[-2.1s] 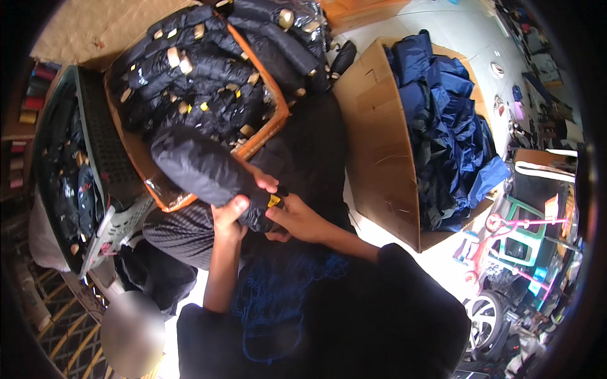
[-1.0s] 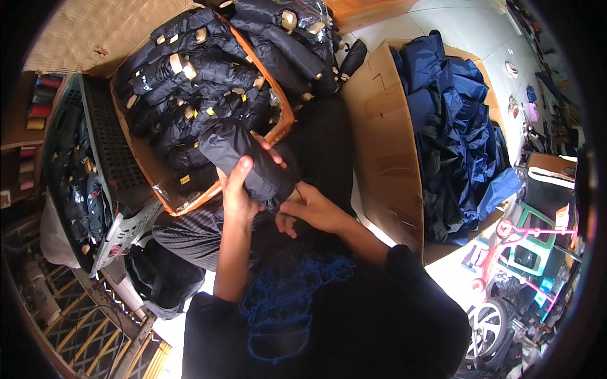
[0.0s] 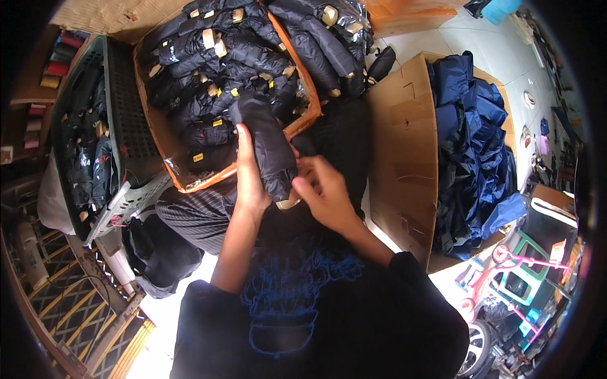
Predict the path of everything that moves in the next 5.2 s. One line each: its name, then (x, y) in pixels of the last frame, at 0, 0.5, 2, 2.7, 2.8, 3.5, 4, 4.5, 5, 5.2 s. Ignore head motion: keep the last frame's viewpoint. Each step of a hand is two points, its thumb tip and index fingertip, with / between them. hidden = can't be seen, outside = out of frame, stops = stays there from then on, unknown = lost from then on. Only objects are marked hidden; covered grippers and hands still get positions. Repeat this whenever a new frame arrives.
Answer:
folded black umbrella in sleeve: (267, 147) (269, 155) (267, 156) (279, 150) (280, 148) (254, 148) (244, 153) (242, 156) (260, 137) (260, 137)
left hand: (234, 127)/(284, 136) (236, 132)/(281, 137) (239, 131)/(274, 132) (257, 137)/(281, 133) (254, 138)/(280, 132) (240, 132)/(247, 129) (216, 129)/(244, 125) (197, 131)/(233, 116) (264, 175)/(262, 163) (265, 176)/(263, 165)
right hand: (294, 177)/(298, 170) (295, 177)/(294, 168) (284, 176)/(285, 170) (304, 166)/(302, 160) (307, 165)/(304, 159) (280, 188)/(282, 160) (265, 202)/(277, 180) (264, 191)/(268, 183) (276, 184)/(290, 169) (278, 184)/(293, 172)

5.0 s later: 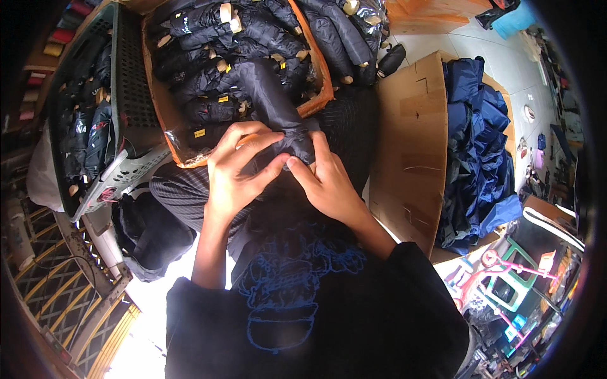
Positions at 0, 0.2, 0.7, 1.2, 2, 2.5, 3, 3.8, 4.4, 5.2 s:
folded black umbrella in sleeve: (276, 110) (276, 111) (280, 116) (285, 110) (278, 115) (274, 118) (271, 121) (273, 123) (274, 123) (260, 124)
left hand: (277, 150)/(277, 136) (278, 151)/(278, 139) (278, 146)/(276, 139) (285, 142)/(280, 134) (276, 143)/(272, 143) (280, 147)/(272, 142) (266, 151)/(264, 146) (283, 157)/(279, 148) (274, 156)/(269, 153) (276, 165)/(273, 164)
right hand: (289, 160)/(303, 147) (290, 160)/(305, 151) (290, 153)/(306, 150) (295, 142)/(311, 138) (284, 150)/(303, 137) (283, 151)/(300, 137) (284, 158)/(294, 138) (293, 151)/(307, 148) (288, 149)/(290, 153) (280, 149)/(283, 144)

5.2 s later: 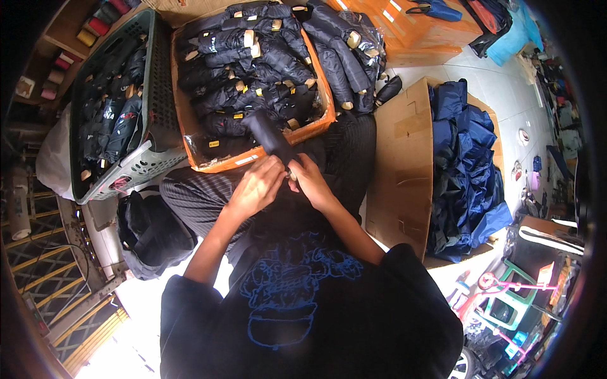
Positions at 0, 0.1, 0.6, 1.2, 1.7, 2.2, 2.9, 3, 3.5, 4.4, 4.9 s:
folded black umbrella in sleeve: (271, 138) (266, 140) (239, 145) (245, 139) (251, 132) (263, 133) (263, 135) (266, 135) (259, 129) (253, 120) (359, 88)
left hand: (283, 174)/(280, 172) (280, 174)/(275, 169) (241, 141)/(265, 142) (242, 138)/(281, 130) (264, 134)/(265, 134) (270, 134)/(274, 137) (269, 133)/(282, 139) (270, 133)/(281, 138) (277, 128)/(277, 129) (270, 128)/(275, 122) (296, 127)/(297, 115)
right hand: (287, 162)/(289, 159) (287, 162)/(293, 152) (270, 184)/(269, 177) (290, 165)/(289, 155) (289, 162)/(285, 152) (287, 159)/(290, 151) (287, 157)/(291, 147) (287, 159)/(292, 148) (300, 146)/(297, 140) (299, 149)/(295, 143) (351, 113)/(356, 111)

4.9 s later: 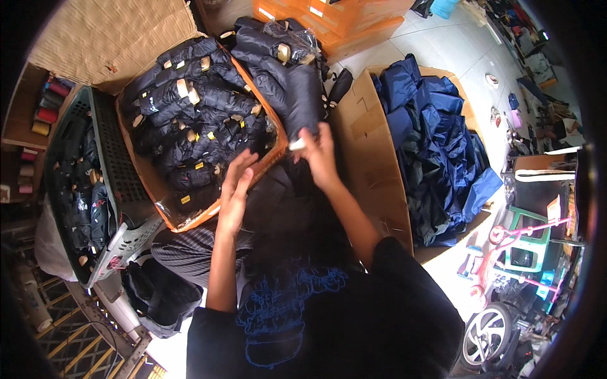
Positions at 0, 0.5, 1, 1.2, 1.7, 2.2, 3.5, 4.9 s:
folded black umbrella in sleeve: (304, 102) (293, 83) stops
black fabric umbrella sleeve: hidden (268, 205) (252, 196) (256, 163) (232, 178) (213, 186) (236, 225) (216, 206)
left hand: (250, 168)/(250, 153) (258, 232)/(256, 221) (222, 199)/(221, 191) (219, 186)/(206, 177) (235, 198)/(228, 191) (191, 213)/(188, 212) (214, 212)/(209, 209) (230, 223)/(225, 219)
right hand: (304, 131)/(309, 125) (339, 103)/(332, 107) (258, 196)/(258, 191) (256, 176)/(263, 173) (236, 199)/(238, 197) (214, 169)/(217, 168) (242, 196)/(243, 217) (240, 218)/(235, 202)

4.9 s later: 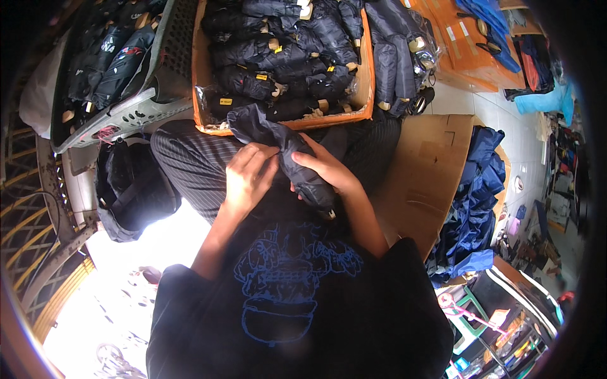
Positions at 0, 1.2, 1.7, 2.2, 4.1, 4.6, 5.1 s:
black fabric umbrella sleeve: (258, 128) (260, 121) (258, 113) (255, 138) (275, 156) (263, 148) (248, 138)
folded black umbrella with yellow tag: (305, 172) (298, 180) (295, 184) (281, 198) (293, 204) (286, 200) (281, 197)
left hand: (273, 155)/(274, 149) (271, 154)/(269, 148) (279, 160)/(277, 156) (266, 163)/(256, 161) (304, 192)/(300, 179) (274, 175)/(289, 159) (270, 172)/(279, 158)
right hand: (292, 157)/(286, 137) (277, 165)/(292, 149) (289, 154)/(295, 150) (274, 189)/(289, 170) (285, 211)/(299, 180) (278, 208)/(290, 181) (284, 192)/(287, 170)

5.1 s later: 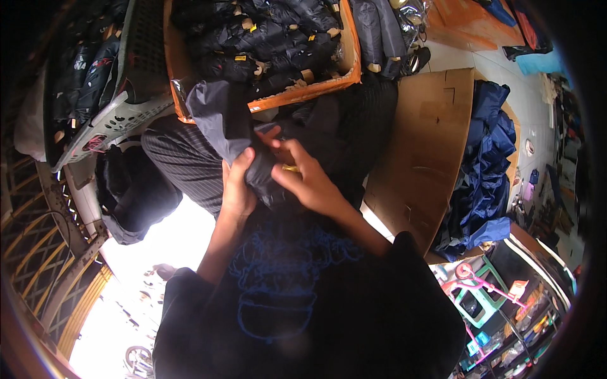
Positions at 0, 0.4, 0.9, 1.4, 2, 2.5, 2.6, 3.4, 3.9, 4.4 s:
black fabric umbrella sleeve: (226, 121) (248, 123) (239, 126) (238, 119) (249, 119) (265, 116) (270, 113) (284, 121) (280, 128) (285, 133)
folded black umbrella with yellow tag: (268, 177) (273, 184) (273, 191) (274, 186) (278, 188) (284, 190) (286, 189) (295, 194) (295, 197) (299, 200)
left hand: (251, 152)/(262, 137) (244, 152)/(272, 144) (264, 165)/(266, 157) (261, 152)/(254, 141) (259, 173)/(266, 159) (267, 176)/(266, 164) (265, 174)/(263, 163) (278, 182)/(276, 179) (280, 183)/(272, 160) (292, 188)/(280, 164)
right hand: (271, 171)/(274, 148) (279, 175)/(271, 164) (273, 183)/(269, 169) (275, 177)/(269, 157) (275, 171)/(272, 155) (279, 176)/(278, 155) (280, 175)/(279, 153) (295, 194)/(285, 161) (289, 190)/(289, 158) (290, 175)/(284, 165)

